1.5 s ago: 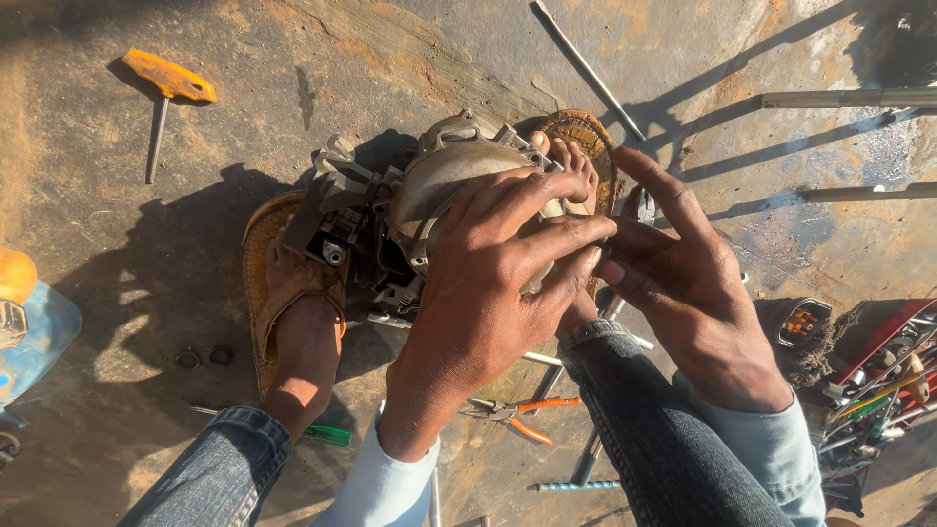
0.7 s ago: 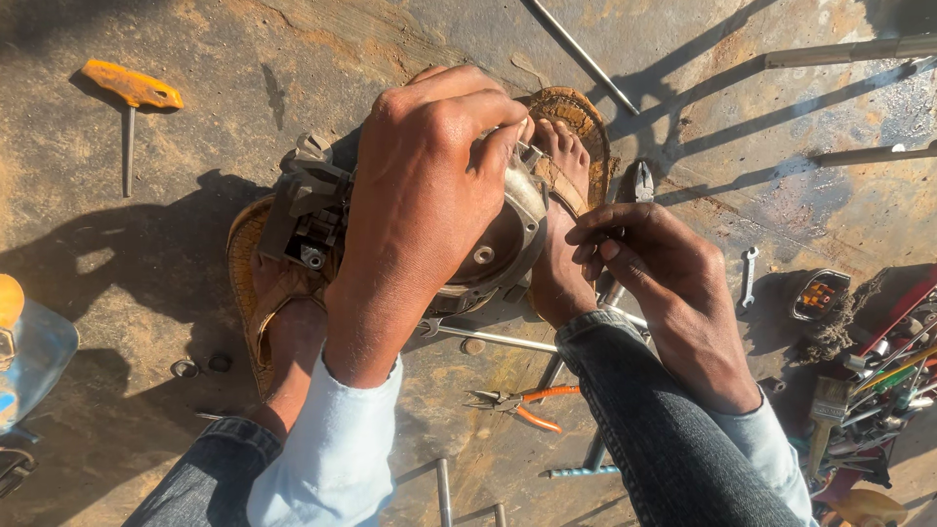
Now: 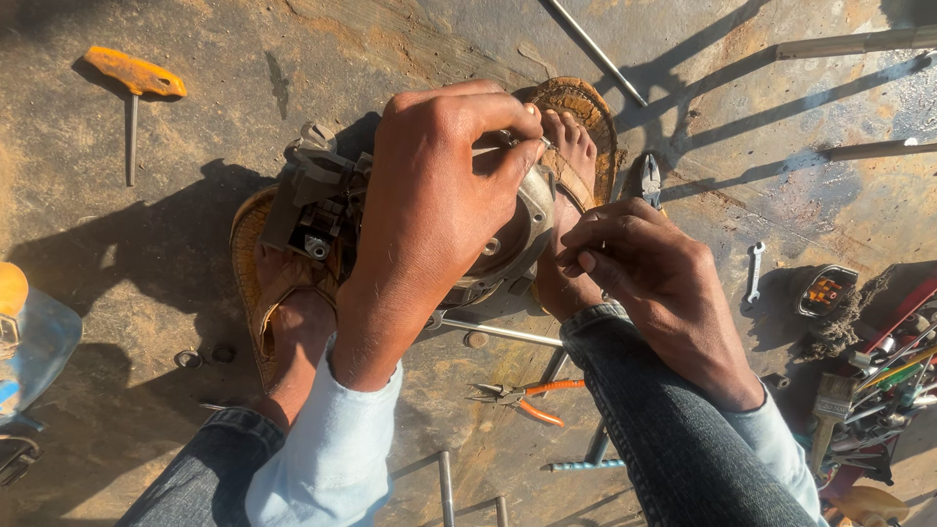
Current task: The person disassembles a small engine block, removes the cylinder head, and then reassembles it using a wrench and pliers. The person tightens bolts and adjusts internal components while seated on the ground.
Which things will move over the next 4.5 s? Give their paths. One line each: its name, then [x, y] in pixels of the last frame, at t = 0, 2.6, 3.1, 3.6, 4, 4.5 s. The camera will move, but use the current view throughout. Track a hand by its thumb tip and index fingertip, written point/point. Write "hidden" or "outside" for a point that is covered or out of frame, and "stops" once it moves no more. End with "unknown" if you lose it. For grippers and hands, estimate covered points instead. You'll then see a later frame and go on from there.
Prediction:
small steel bolt: hidden hidden hidden hidden [531, 197] [352, 171]
right hand: [585, 263]/[569, 243] [509, 259]/[516, 248] [512, 262]/[516, 252] [570, 267]/[600, 233] [491, 248]/[553, 195] [464, 207]/[500, 174]

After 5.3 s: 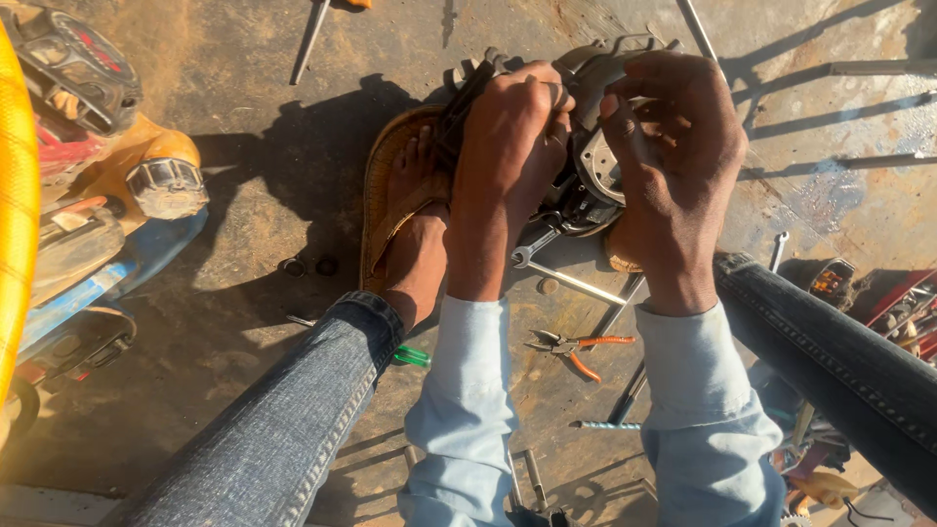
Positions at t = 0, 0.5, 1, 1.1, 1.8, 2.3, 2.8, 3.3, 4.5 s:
orange T-handle hex key: [321, 15] outside outside outside [639, 156] [629, 169] [647, 155] [637, 137] [634, 150]
left hand: [557, 99]/[559, 108] [552, 142]/[541, 125] [550, 135]/[578, 96] [555, 128]/[576, 93] [537, 135]/[575, 101] [546, 137]/[578, 100] [540, 131]/[565, 74] [542, 126]/[560, 73] [544, 122]/[558, 76]

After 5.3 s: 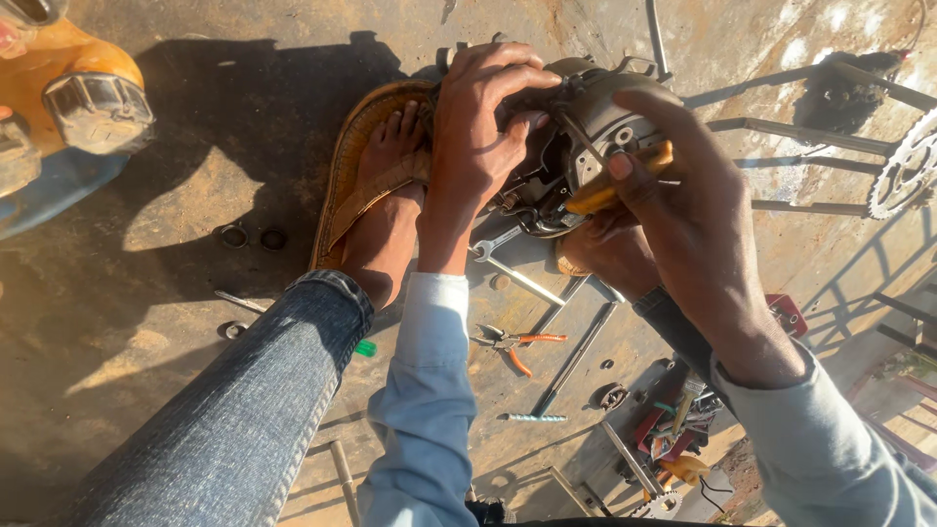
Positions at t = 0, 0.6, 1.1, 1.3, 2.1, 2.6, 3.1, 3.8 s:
orange T-handle hex key: [608, 170] [606, 147] [600, 165] [622, 134] [600, 148] [592, 153] [601, 154] [608, 146]
right hand: [620, 178]/[626, 121] [618, 164]/[654, 101] [608, 177]/[638, 108] [622, 163]/[662, 111] [595, 161]/[620, 108] [591, 166]/[627, 110] [620, 149]/[642, 111] [612, 148]/[663, 94]

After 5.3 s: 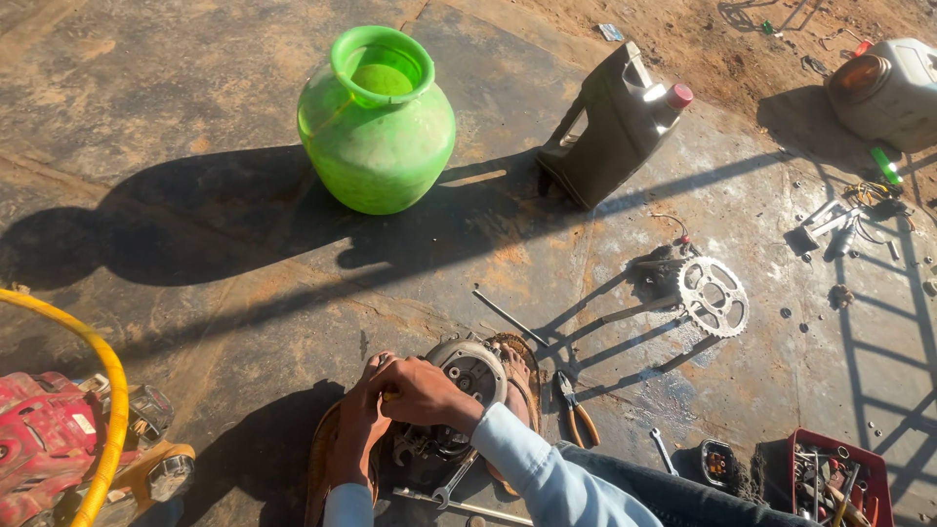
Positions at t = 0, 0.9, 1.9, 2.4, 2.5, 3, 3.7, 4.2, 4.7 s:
orange T-handle hex key: [389, 395] [392, 373] [444, 373] [519, 433] [517, 429] [513, 429] [515, 417] [511, 428] [496, 415]
left hand: [392, 363]/[399, 342] [394, 369]/[385, 342] [396, 383]/[403, 341] [489, 426]/[486, 419] [495, 424]/[491, 412] [492, 427]/[486, 404] stops
right hand: [387, 405]/[369, 403] [375, 373]/[367, 360] [445, 386]/[440, 363] [522, 449]/[520, 421] [521, 447]/[520, 420] [517, 448]/[516, 421] [517, 434]/[513, 405] [511, 465]/[491, 430] [499, 425]/[491, 400]

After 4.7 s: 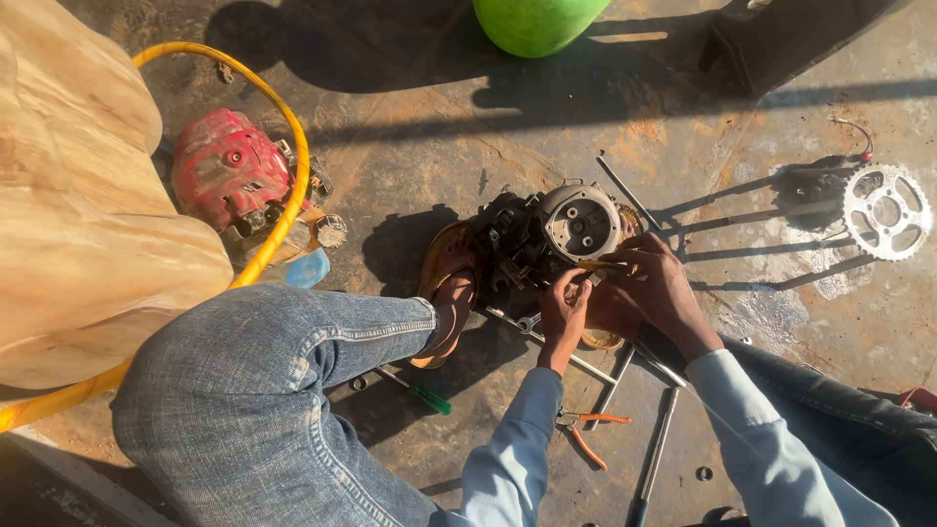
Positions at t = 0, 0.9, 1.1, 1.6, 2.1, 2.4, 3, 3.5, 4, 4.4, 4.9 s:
left hand: [593, 272]/[587, 260] [600, 277]/[585, 250] [601, 281]/[583, 249] [619, 294]/[580, 249] [618, 296]/[580, 250] stops
right hand: [603, 276]/[602, 251] [606, 281]/[605, 259] [600, 278]/[615, 238] [602, 269]/[614, 242] [593, 281]/[597, 246] [604, 266]/[610, 243] [606, 269]/[618, 240] [593, 280]/[599, 246] [603, 276]/[610, 254] stops

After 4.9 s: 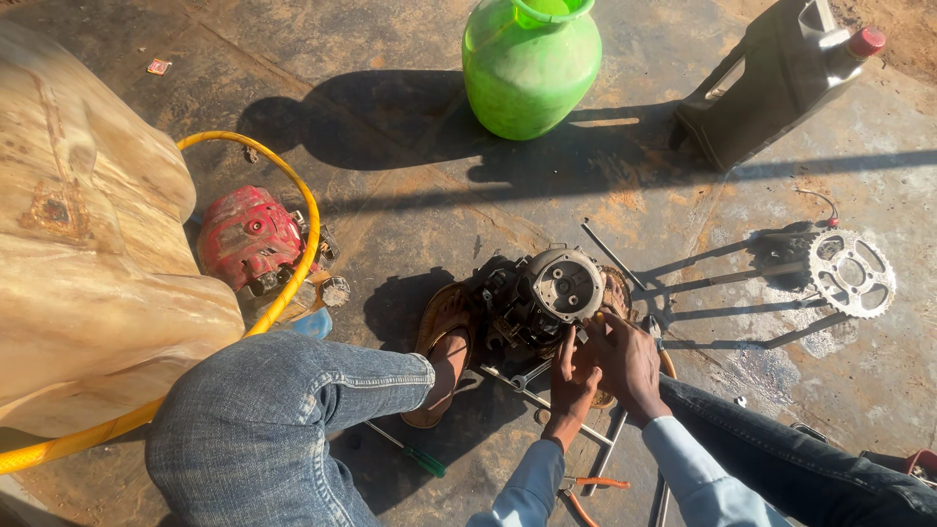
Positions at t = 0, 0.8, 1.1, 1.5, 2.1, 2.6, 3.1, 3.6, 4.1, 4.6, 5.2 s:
orange T-handle hex key: [597, 319] [591, 330] [583, 330] [588, 330] [576, 346] [578, 346] [588, 344] [589, 344] [585, 352] [584, 346] [570, 346]
left hand: [609, 360]/[573, 309] [600, 354]/[583, 329] [561, 328]/[569, 314] [591, 274]/[587, 239] [598, 279]/[573, 256] [596, 283]/[574, 249] [602, 284]/[578, 251] [605, 284]/[578, 252] [603, 281]/[579, 249] [608, 281]/[581, 248] [602, 275]/[583, 245]
right hand: [591, 331]/[602, 310] [584, 349]/[596, 315] [580, 320]/[591, 300] [574, 328]/[584, 304] [566, 340]/[568, 317] [567, 349]/[578, 328] [577, 350]/[590, 314] [581, 361]/[588, 324] [581, 332]/[582, 317] [578, 354]/[593, 314] [548, 349]/[543, 345]

